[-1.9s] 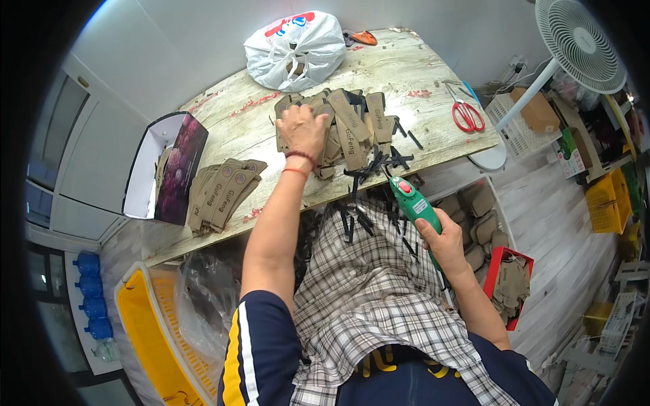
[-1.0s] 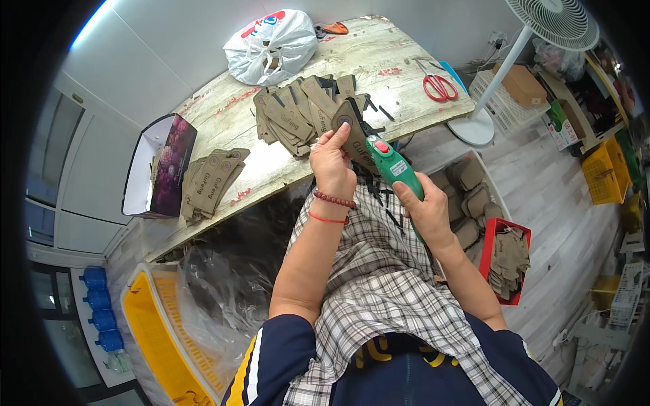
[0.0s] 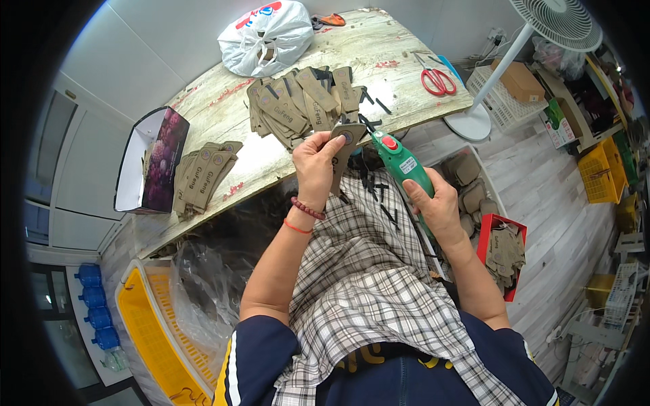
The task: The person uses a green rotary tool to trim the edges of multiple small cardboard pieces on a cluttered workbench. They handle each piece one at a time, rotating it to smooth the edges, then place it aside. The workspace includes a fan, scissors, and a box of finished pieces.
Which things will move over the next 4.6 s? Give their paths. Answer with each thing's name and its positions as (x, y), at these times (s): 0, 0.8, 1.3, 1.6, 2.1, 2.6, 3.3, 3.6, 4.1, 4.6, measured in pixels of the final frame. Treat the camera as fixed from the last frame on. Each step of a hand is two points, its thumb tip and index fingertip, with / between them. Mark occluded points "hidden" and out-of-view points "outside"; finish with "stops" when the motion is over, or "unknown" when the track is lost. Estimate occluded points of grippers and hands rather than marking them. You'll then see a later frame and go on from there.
green electric trimming tool: (403, 164) (386, 165) (376, 159) (377, 150) (397, 165) (402, 163) (392, 171) (383, 174) (375, 165) (384, 169)
brown printed piece: (344, 148) (223, 147) (211, 169) (211, 169) (211, 169) (211, 169) (211, 169) (211, 169) hidden hidden
brown printed piece: hidden hidden (285, 108) (320, 127) (360, 138) (351, 161) (331, 147) (328, 155) (240, 152) (209, 172)
left hand: (342, 137)/(343, 136) (225, 144)/(218, 141) (278, 104)/(268, 101) (304, 109)/(307, 108) (350, 129)/(352, 130) (347, 141)/(348, 137) (326, 140)/(324, 142) (321, 148)/(320, 148) (247, 148)/(247, 150) (289, 98)/(275, 94)
right hand: (404, 182)/(409, 176) (390, 181)/(395, 179) (380, 173)/(386, 171) (379, 168)/(388, 163) (397, 182)/(402, 178) (404, 180)/(408, 176) (398, 189)/(403, 182) (391, 193)/(395, 184) (381, 184)/(386, 177) (389, 183)/(394, 181)

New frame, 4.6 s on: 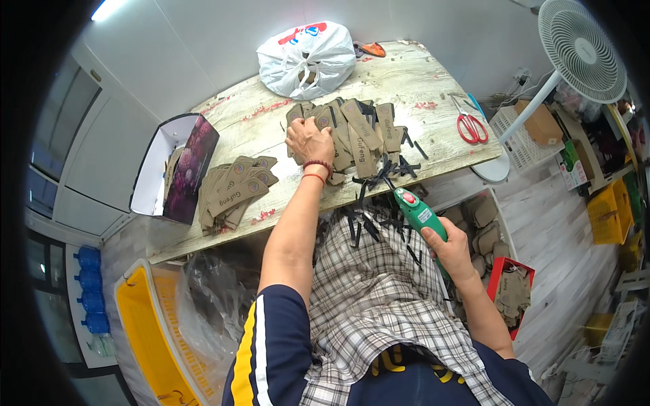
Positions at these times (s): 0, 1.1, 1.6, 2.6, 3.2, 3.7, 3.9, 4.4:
green electric trimming tool: (418, 214) (429, 216) (434, 216) (424, 218) (428, 205) (422, 206) (428, 210) (433, 210)
brown printed piece: (317, 122) (411, 203) (405, 218) (227, 173) (231, 194) stops
brown printed piece: hidden hidden hidden (343, 129) (365, 126) (396, 170) (402, 177) (409, 211)
left hand: (327, 127)/(314, 120) (391, 178)/(393, 179) (389, 188)/(387, 187) (243, 161)/(243, 152) (350, 116)/(344, 107) (377, 148)/(376, 147) (387, 159)/(384, 159) (398, 185)/(399, 185)
right hand: (423, 229)/(425, 226) (430, 234)/(433, 225) (435, 235)/(438, 226) (427, 233)/(429, 229) (430, 221)/(434, 218) (423, 223)/(429, 214) (429, 228)/(432, 221) (433, 227)/(436, 220)

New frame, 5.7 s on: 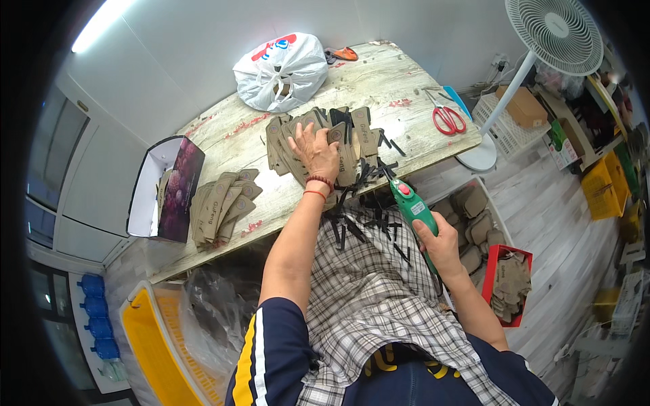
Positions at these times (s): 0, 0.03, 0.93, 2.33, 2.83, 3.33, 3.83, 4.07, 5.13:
green electric trimming tool: (413, 206) (412, 205) (406, 205) (402, 209) (410, 207) (402, 198) (406, 204) (409, 203) (396, 210)
brown printed piece: (343, 155) (343, 153) (374, 182) (246, 183) (219, 211) stops
brown printed piece: hidden hidden (344, 155) (344, 155) (344, 152) (353, 164) (375, 177) (382, 191) (341, 193)
left hand: (334, 142)/(324, 132) (333, 142)/(324, 133) (365, 174)/(370, 174) (248, 177)/(247, 177) (344, 142)/(327, 126) (335, 144)/(336, 144) (361, 166)/(363, 167) (373, 176)/(375, 178) (337, 179)/(338, 180)
right hand: (414, 222)/(418, 220) (414, 222)/(417, 219) (406, 221)/(411, 217) (404, 226)/(409, 216) (412, 221)/(416, 218) (403, 214)/(409, 209) (408, 221)/(412, 217) (410, 219)/(414, 214) (400, 230)/(406, 216)

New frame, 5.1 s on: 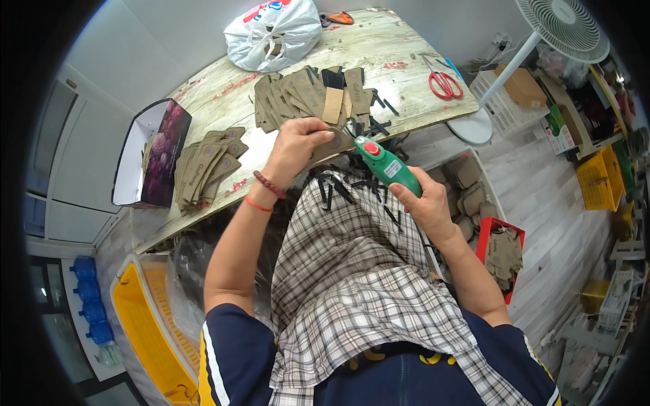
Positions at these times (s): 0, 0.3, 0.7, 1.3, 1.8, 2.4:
green electric trimming tool: (388, 167) (401, 170) (410, 170) (396, 157) (406, 160) (411, 160)
brown printed piece: (329, 144) (208, 150) (199, 167) stops
brown printed piece: hidden hidden (337, 83) (349, 122) (372, 130) (363, 158)
left hand: (326, 133)/(328, 135) (209, 145)/(203, 137) (347, 87)/(332, 80) (335, 102)/(335, 102) (367, 123)/(366, 123) (358, 133)/(359, 132)
right hand: (392, 187)/(399, 175) (404, 187)/(409, 180) (412, 185)/(416, 182) (397, 173)/(403, 172) (406, 178)/(411, 176) (412, 177)/(416, 174)

